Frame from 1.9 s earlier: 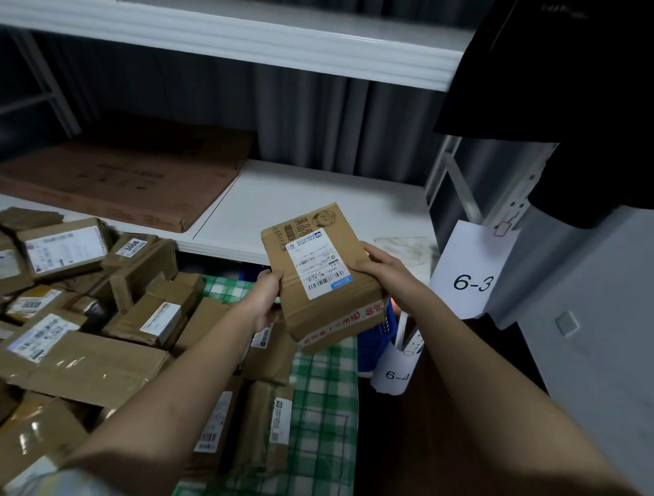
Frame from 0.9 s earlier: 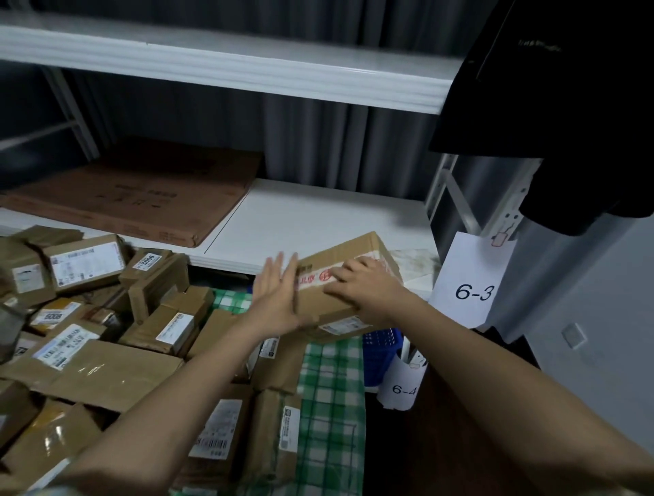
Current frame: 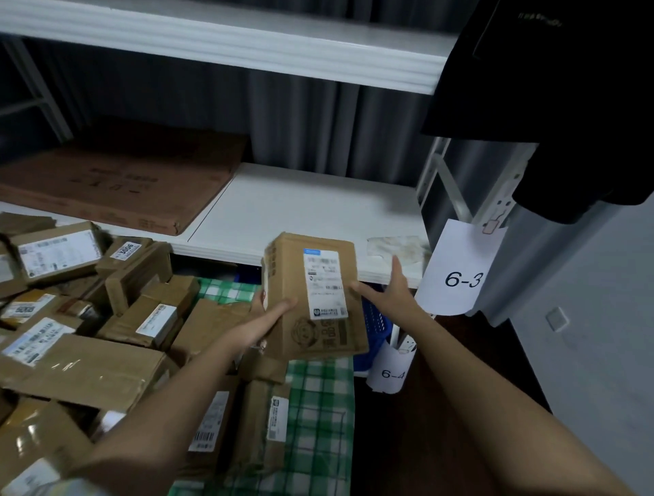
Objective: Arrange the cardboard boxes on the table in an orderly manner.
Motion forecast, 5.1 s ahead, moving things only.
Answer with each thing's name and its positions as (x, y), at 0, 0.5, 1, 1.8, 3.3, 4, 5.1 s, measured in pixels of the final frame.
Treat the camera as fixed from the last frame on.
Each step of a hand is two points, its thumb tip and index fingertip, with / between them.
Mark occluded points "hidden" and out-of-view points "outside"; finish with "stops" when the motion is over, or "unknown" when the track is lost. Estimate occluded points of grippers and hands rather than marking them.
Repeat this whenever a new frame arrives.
large printed cardboard box with blue-marked label: (314, 297) (334, 332) (333, 319) (328, 311) (322, 317) (322, 314) (322, 303)
thin flat cardboard box: (264, 365) (264, 365) (264, 365) (275, 313) (274, 282) (279, 296) (285, 279)
left hand: (299, 298)/(267, 288) (316, 324)/(310, 336) (307, 312)/(304, 320) (278, 351)/(263, 322) (287, 298)/(271, 292) (286, 302)/(276, 299) (303, 294)/(274, 298)
right hand: (348, 281)/(380, 253) (357, 342)/(346, 354) (350, 324)/(354, 323) (316, 318)/(326, 301) (337, 314)/(363, 311) (339, 320)/(351, 311) (337, 300)/(359, 301)

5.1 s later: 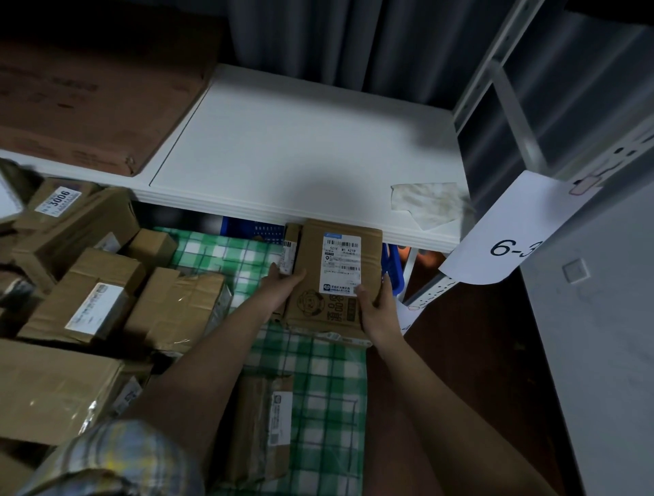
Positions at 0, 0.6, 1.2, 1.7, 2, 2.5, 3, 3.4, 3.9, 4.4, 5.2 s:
small oblong taped cardboard box: (261, 428) (261, 428) (261, 428) (261, 436) (251, 397) (210, 328) (257, 366) (318, 392) (336, 360) (338, 356) (318, 356)
left hand: (309, 265)/(271, 263) (307, 264)/(271, 263) (276, 302)/(258, 282) (244, 348)/(241, 330) (220, 332)/(234, 349) (211, 303)/(229, 292) (227, 344)/(228, 317) (297, 393)/(285, 347) (309, 372)/(305, 341) (307, 364)/(296, 341) (184, 321)/(186, 297)
right hand: (355, 278)/(380, 271) (345, 282)/(376, 259) (293, 351)/(292, 333) (243, 397)/(291, 352) (243, 413)/(273, 307) (237, 361)/(289, 289) (273, 397)/(299, 353) (339, 410)/(339, 375) (357, 380)/(368, 358) (342, 374)/(369, 349) (211, 329)/(216, 298)

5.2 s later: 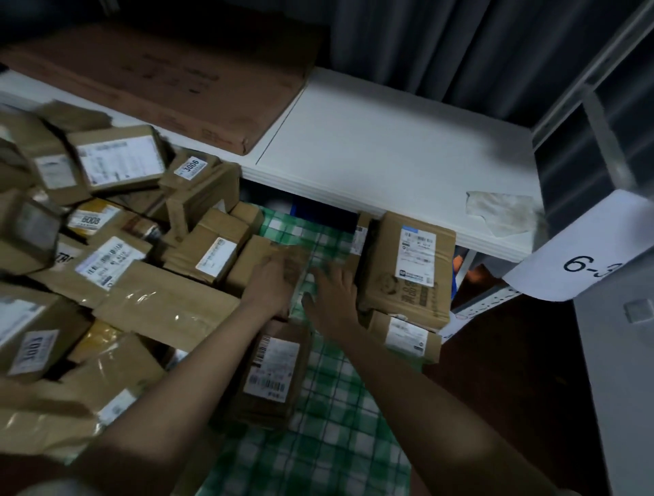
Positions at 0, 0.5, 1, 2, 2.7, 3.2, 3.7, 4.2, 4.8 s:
chunky taped cardboard box with two labels: (266, 266) (283, 276) (288, 272) (309, 245) (328, 249) (330, 249) (332, 241) stops
left hand: (284, 279)/(285, 261) (251, 263)/(265, 251) (269, 263)/(265, 258) (300, 244)/(293, 245) (321, 244)/(314, 241) (319, 240)/(315, 235) (327, 241)/(311, 229) (328, 253)/(321, 242) (283, 315)/(288, 293)
right hand: (305, 290)/(310, 266) (258, 280)/(306, 259) (277, 276)/(300, 278) (360, 248)/(349, 234) (394, 263)/(403, 244) (395, 262)/(403, 246) (394, 261)/(403, 245) (390, 262)/(402, 247) (287, 353)/(328, 341)

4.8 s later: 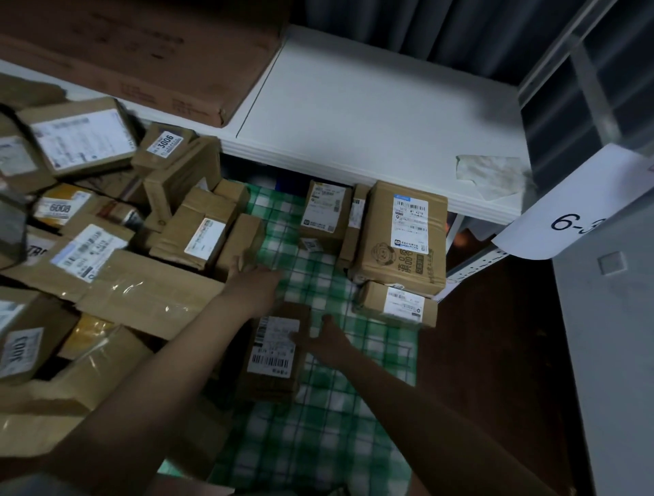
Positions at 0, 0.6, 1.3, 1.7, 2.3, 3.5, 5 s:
dark brown box with barcode label: (274, 351) (298, 338) (304, 319) (307, 285) (307, 280) (340, 353) (385, 347)
left hand: (281, 294)/(284, 272) (290, 291)/(294, 281) (300, 317)/(294, 294) (294, 290)/(285, 273) (302, 287)/(297, 264) (323, 330)/(304, 323) (276, 297)/(281, 287)
right hand: (288, 331)/(326, 315) (301, 333)/(332, 326) (307, 337)/(324, 329) (309, 304)/(312, 306) (313, 313)/(318, 302) (358, 402)/(381, 341) (284, 339)/(298, 301)

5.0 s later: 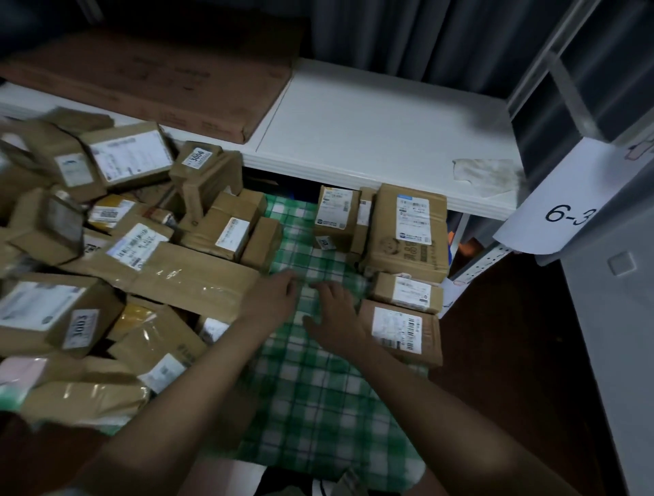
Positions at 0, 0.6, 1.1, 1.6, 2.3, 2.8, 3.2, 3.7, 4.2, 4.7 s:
small oblong taped cardboard box: (407, 292) (407, 292) (407, 292) (407, 292) (407, 292) (385, 279) (400, 288) (397, 289) (402, 290) (402, 290)
long glossy taped box with blue-marked label: (194, 281) (228, 266) (273, 271) (290, 327) (316, 304) (320, 297) (333, 305) (333, 306) (325, 291) (325, 291)
small cardboard box with wraparound label: (225, 225) (225, 225) (225, 225) (225, 225) (225, 225) (225, 225) (225, 225) (225, 225) (225, 225) (221, 195)
left hand: (294, 276)/(298, 270) (182, 255)/(181, 238) (213, 231)/(189, 224) (300, 313)/(302, 293) (322, 284)/(304, 293) (331, 281)/(327, 296) (342, 288)/(332, 306) (339, 289)/(325, 298) (288, 279)/(293, 291) (212, 218)/(220, 218)
right hand: (301, 317)/(313, 285) (259, 279)/(280, 256) (328, 275)/(317, 285) (305, 269)/(310, 236) (378, 267)/(383, 240) (408, 273)/(421, 249) (409, 294)/(430, 299) (412, 299)/(441, 301) (352, 275)/(356, 254) (234, 215)/(243, 221)

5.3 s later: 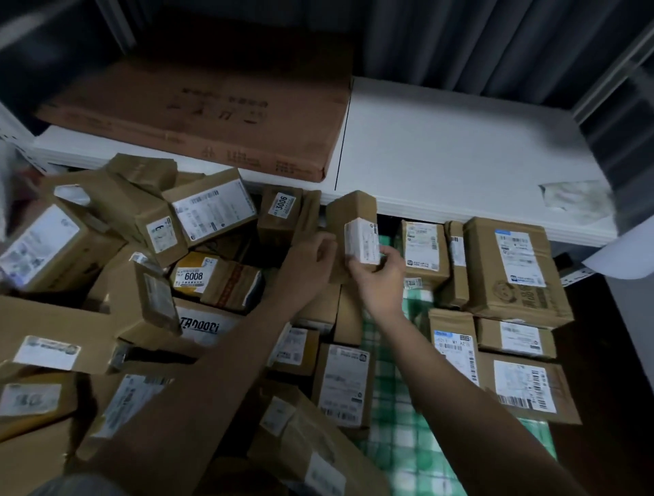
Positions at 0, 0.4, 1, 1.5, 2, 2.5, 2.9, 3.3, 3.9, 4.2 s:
small cardboard box with wraparound label: (354, 234) (370, 248) (417, 272) (434, 286) stops
narrow plain cardboard box: (349, 315) (349, 315) (349, 315) (349, 315) (349, 315) (349, 315) (349, 315) (349, 315) (358, 280) (378, 239)
left hand: (332, 240)/(337, 233) (385, 257)/(384, 250) (410, 285)/(395, 258) (407, 301)/(415, 265) (406, 303)/(407, 268) (392, 306)/(392, 262) (379, 278)/(382, 258) (330, 244)/(331, 222) (330, 254)/(330, 233) (357, 240)/(350, 228)
right hand: (349, 258)/(371, 252) (370, 288)/(387, 250) (464, 286)/(462, 263) (484, 285)/(491, 262) (479, 287)/(488, 264) (477, 288)/(487, 264) (437, 270)/(443, 239) (364, 291)/(364, 263) (339, 309)/(374, 268) (374, 278)/(410, 233)

